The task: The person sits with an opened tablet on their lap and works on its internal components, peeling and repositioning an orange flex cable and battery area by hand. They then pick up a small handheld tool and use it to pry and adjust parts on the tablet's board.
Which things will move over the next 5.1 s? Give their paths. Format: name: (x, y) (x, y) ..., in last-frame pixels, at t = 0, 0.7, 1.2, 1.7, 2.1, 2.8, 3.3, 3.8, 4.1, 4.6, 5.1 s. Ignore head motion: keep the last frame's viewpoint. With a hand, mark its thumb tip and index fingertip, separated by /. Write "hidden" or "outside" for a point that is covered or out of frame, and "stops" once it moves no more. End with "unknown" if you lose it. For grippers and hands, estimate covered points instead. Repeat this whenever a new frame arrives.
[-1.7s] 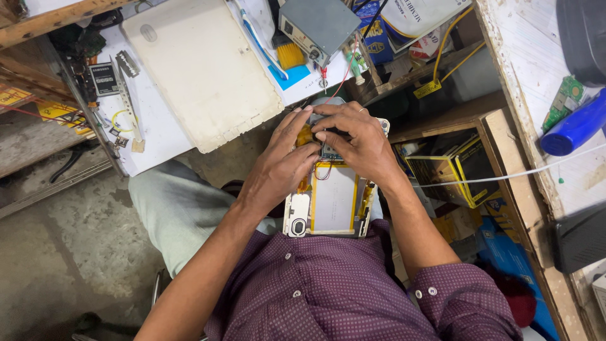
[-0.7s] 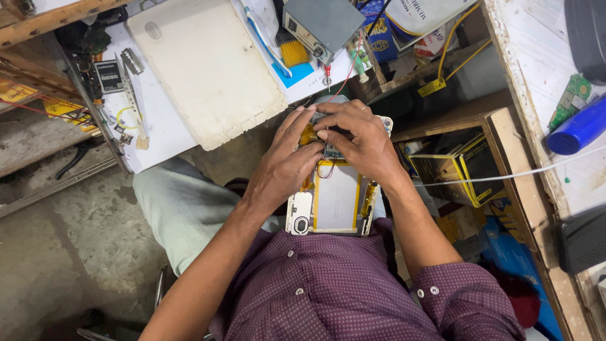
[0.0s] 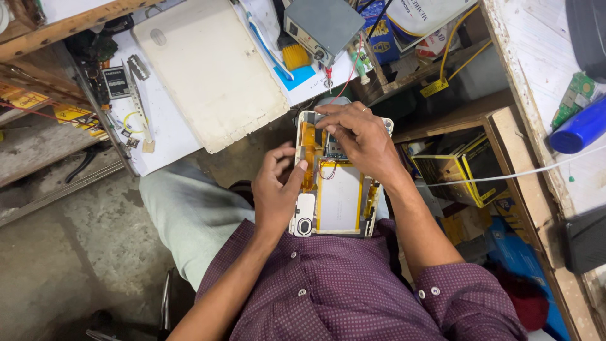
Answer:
left hand: (304, 163)/(294, 149) (307, 154)/(308, 152) (312, 155)/(312, 153) (313, 153)/(313, 157) (314, 153)/(314, 153) stops
right hand: (329, 128)/(322, 124) (324, 153)/(321, 138) (325, 143)/(324, 135) stops

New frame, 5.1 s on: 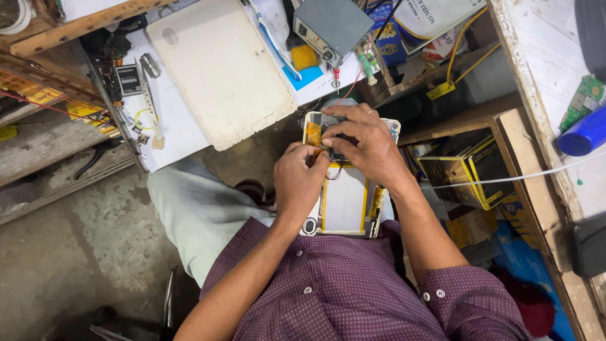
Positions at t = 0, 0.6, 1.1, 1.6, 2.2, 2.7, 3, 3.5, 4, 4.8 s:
opened white tablet: (346, 175) (345, 175) (347, 175) (315, 162) (254, 207) (263, 227) (262, 228) stops
metal tweezers: (148, 95) (148, 95) (148, 95) (148, 95) (148, 95) (148, 95) (148, 95) (155, 77) (312, 157) (304, 166)
left hand: (324, 154)/(322, 155) (325, 154)/(323, 156) (327, 171)/(327, 153) (301, 154)/(307, 115) (250, 185)/(267, 146) (268, 192)/(274, 174) (272, 191)/(274, 174) (264, 190)/(267, 174) (267, 194)/(271, 176) (265, 198)/(274, 174)
right hand: (331, 144)/(328, 136) (329, 145)/(328, 135) (330, 141)/(328, 131) (318, 116)/(320, 106) (273, 146)/(281, 140) (284, 170)/(287, 162) (212, 121)/(192, 117) (169, 82)/(143, 83) (314, 150)/(311, 147) (302, 164)/(301, 158)

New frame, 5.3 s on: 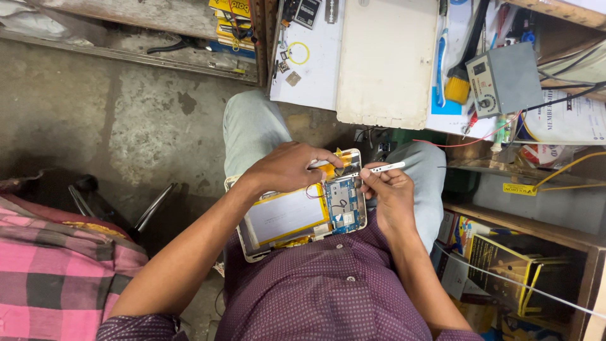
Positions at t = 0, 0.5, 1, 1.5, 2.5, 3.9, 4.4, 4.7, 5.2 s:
left hand: (322, 178)/(342, 165) (325, 178)/(343, 164) (327, 177)/(343, 165) (328, 177)/(343, 164) (326, 178)/(342, 164) (331, 176)/(328, 171) stops

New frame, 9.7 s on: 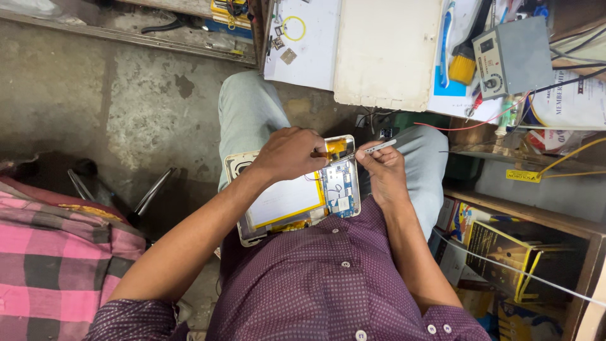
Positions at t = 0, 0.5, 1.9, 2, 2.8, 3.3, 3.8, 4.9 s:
opened white tablet: (294, 189) (290, 188) (281, 185) stops
left hand: (323, 163)/(320, 157) (321, 163)/(316, 155) (308, 163)/(303, 160) stops
right hand: (353, 145)/(357, 137) (352, 145)/(355, 137) (340, 146)/(343, 141) stops

